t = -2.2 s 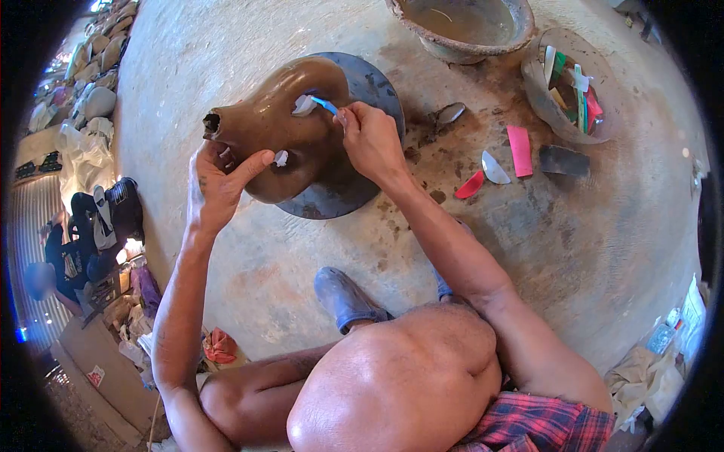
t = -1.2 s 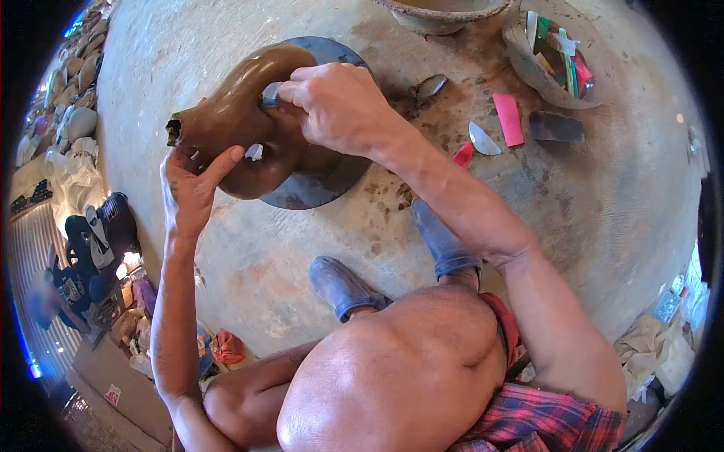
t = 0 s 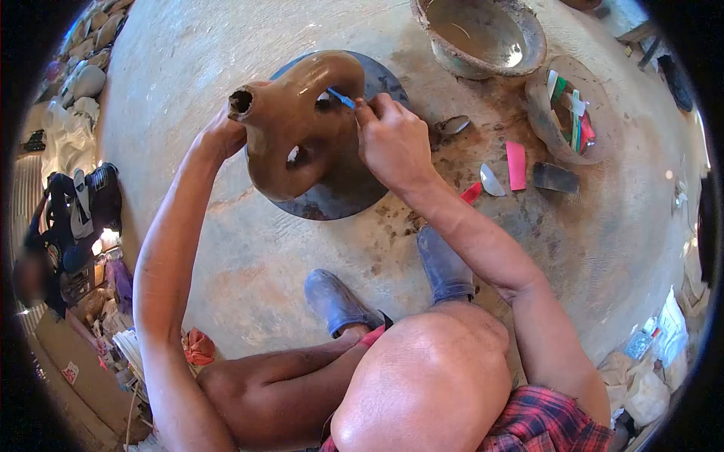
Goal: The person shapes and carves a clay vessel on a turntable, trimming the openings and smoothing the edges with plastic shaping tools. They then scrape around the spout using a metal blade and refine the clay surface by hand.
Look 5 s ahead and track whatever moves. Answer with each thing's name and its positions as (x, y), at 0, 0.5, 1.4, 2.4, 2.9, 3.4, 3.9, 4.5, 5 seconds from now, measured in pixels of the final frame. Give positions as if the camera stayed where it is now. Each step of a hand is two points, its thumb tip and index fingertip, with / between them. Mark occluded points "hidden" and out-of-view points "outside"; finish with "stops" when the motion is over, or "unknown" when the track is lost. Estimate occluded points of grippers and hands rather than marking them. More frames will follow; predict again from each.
blue-handled carving blade: (343, 99) (325, 106) (340, 101) (344, 100) (336, 120) (391, 114) (318, 159) (313, 154) (311, 169)
left hand: (276, 106)/(286, 88) (279, 103)/(293, 83) (251, 175)/(252, 179) (265, 181)/(258, 174) (264, 183)/(258, 172) (265, 186)/(261, 175) (271, 199)/(249, 182) (315, 196)/(301, 189) (304, 196)/(295, 196)
right hand: (365, 119)/(360, 103) (344, 112)/(341, 109) (361, 120)/(359, 108) (369, 118)/(358, 105) (354, 127)/(348, 120) (393, 134)/(388, 126) (352, 182)/(337, 164) (340, 175)/(334, 160) (331, 175)/(320, 165)

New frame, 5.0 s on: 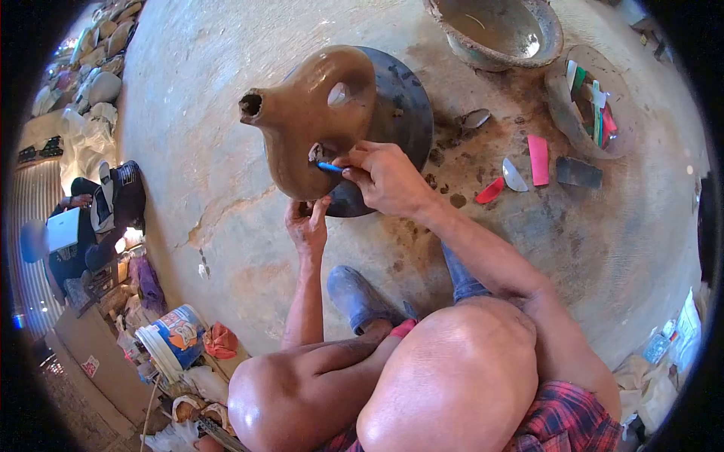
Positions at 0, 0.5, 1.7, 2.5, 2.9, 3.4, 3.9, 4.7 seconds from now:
blue-handled carving blade: (329, 167) (326, 170) (323, 157) (323, 163) (336, 150) (321, 162) (323, 148) (324, 166)
left hand: (325, 194)/(316, 194) (324, 196)/(314, 198) (324, 192)/(317, 192) (322, 197)/(309, 189) (278, 154)/(291, 147) (296, 156)/(306, 149) (280, 144)/(294, 129) (293, 155)/(304, 145)
right hand: (350, 173)/(338, 163) (346, 181)/(335, 168) (337, 170)/(337, 161) (348, 179)/(347, 167) (364, 170)/(357, 155) (334, 174)/(327, 161) (355, 174)/(337, 152) (343, 174)/(331, 167)

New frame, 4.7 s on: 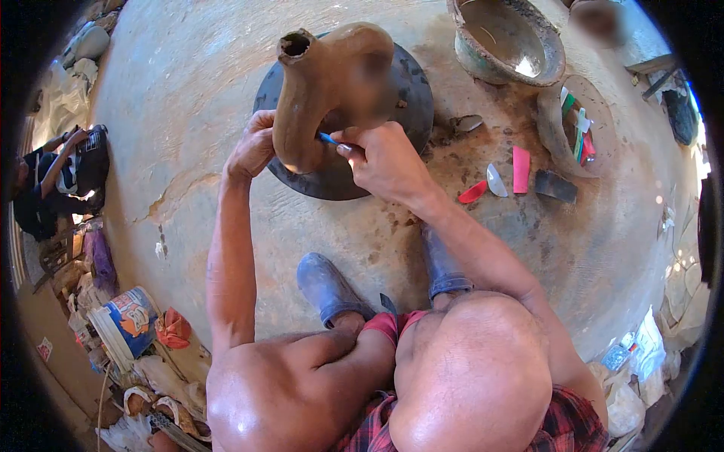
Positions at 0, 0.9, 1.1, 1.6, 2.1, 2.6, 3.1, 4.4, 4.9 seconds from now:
brown clay vessel with two holes: (328, 93) (332, 94) (337, 83) (306, 77) (301, 75) (299, 72) (294, 75) (302, 78) (301, 75)
blue-handled carving blade: (328, 139) (426, 116) (453, 70) (366, 91) (342, 76) (343, 68) (346, 54) (359, 99) (396, 199)
left hand: (291, 125)/(304, 117) (271, 137)/(285, 150) (316, 165)/(332, 175) (281, 155)/(293, 169) (288, 156)/(298, 171) (289, 158)/(299, 172) (291, 157)/(249, 143) (282, 155)/(243, 142) (369, 173)/(388, 168)
right hand: (347, 150)/(335, 141) (425, 134)/(428, 131) (449, 89)/(448, 86) (389, 110)/(383, 90) (356, 93)/(346, 80) (350, 87)/(344, 83) (356, 65)/(351, 63) (368, 99)/(350, 78) (382, 206)/(382, 181)

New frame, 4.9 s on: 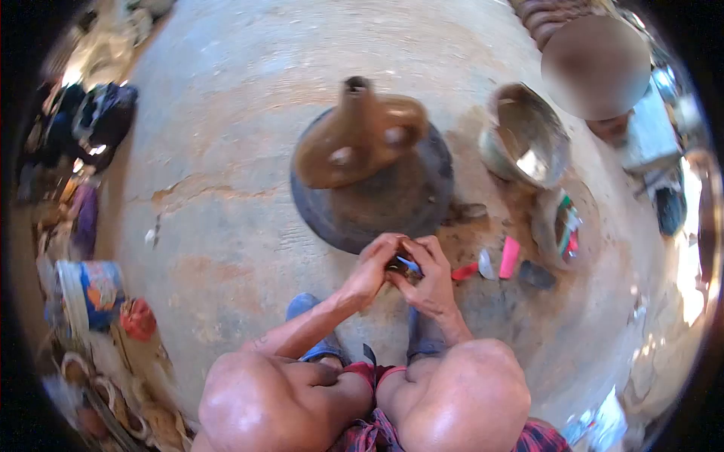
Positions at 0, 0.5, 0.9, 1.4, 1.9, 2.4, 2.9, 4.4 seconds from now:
blue-handled carving blade: (408, 264) (492, 260) (514, 285) (511, 294) (507, 303) stops
white plastic scraper: (486, 264) (486, 264) (486, 264) (501, 239) (407, 108) (428, 167) (414, 161) (385, 166)
left hand: (389, 236)/(403, 236) (407, 267)/(411, 254) (347, 240)/(349, 252) (357, 235)/(356, 253) (323, 216)/(317, 235) (324, 215)/(316, 237) (318, 198)/(286, 162) (330, 218)/(299, 181)
right hand: (394, 267)/(400, 246) (484, 255)/(489, 246) (507, 288)/(520, 281) (506, 251)/(508, 237) (426, 120)/(401, 110) (441, 179)/(427, 167) (426, 162)/(422, 155) (388, 186)/(382, 179)

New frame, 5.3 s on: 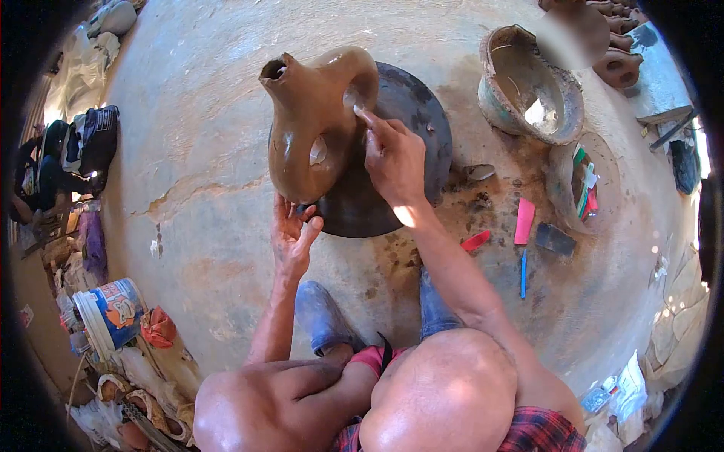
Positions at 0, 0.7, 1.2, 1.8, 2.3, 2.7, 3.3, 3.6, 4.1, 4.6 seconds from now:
brown clay vessel with two holes: (320, 120) (318, 121) (316, 123) (316, 133) (313, 139) (321, 145) (325, 145) (323, 141) (333, 148) (350, 141)
dark round turntable: (361, 151) (368, 150) (372, 150) (346, 155) (325, 167) (328, 169) (339, 165) (345, 163) (354, 158) (362, 152)
white plastic scraper: (360, 112) (380, 109) (383, 140) (350, 200) (320, 153) (384, 215) (395, 206) (337, 164) (419, 200) (431, 173)
left hand: (318, 218)/(282, 181) (326, 227)/(285, 187) (338, 236)/(287, 193) (357, 256)/(299, 201) (384, 276)/(328, 207) (367, 250)/(333, 209) (349, 228)/(337, 205) (355, 217)/(347, 201) (370, 229)/(365, 223) (381, 248)/(384, 237)
right hand: (375, 133)/(363, 105) (385, 117)/(381, 106) (390, 151)/(391, 136) (369, 204)/(355, 184) (341, 178)/(298, 159) (410, 225)/(380, 204) (404, 235)/(383, 222) (372, 186)/(338, 165) (431, 208)/(423, 197) (444, 166)/(437, 158)

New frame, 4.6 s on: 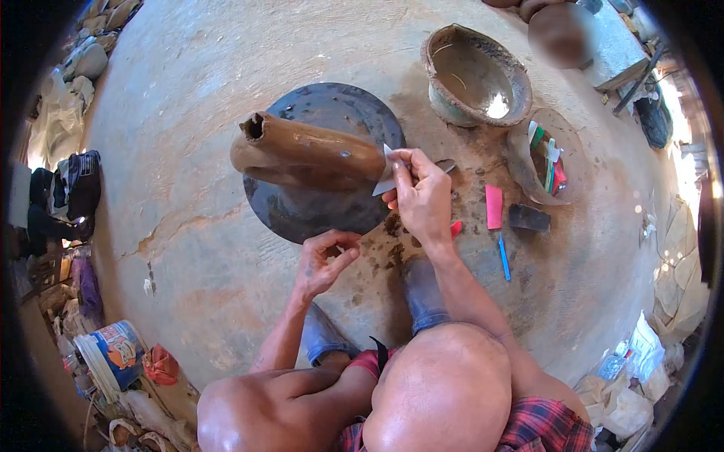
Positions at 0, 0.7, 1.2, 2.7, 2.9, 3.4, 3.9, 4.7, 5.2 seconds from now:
brown clay vessel with two holes: (308, 154) (304, 154) (313, 151) (309, 139) (312, 143) (303, 139) (323, 133) (315, 125) (298, 122)
dark round turntable: (325, 165) (321, 165) (321, 165) (312, 165) (311, 167) (302, 173) (318, 169) (323, 168) (307, 169)
white plastic scraper: (386, 172) (359, 160) (389, 164) (372, 72) (322, 96) (363, 200) (296, 101) (384, 181) (383, 138)
left hand: (355, 250)/(357, 240) (273, 167)/(252, 128) (286, 167)/(256, 133) (319, 195)/(268, 148) (334, 208)/(279, 157) (299, 234)/(294, 156) (268, 207)/(229, 205) (297, 238)/(253, 231) (249, 157)/(205, 120)
right hand: (395, 163)/(389, 158) (365, 144)/(363, 141) (398, 148)/(394, 145) (384, 67)/(379, 47) (352, 105)/(333, 81) (383, 220)/(363, 205) (337, 118)/(292, 104) (395, 190)/(383, 181) (388, 133)/(381, 120)

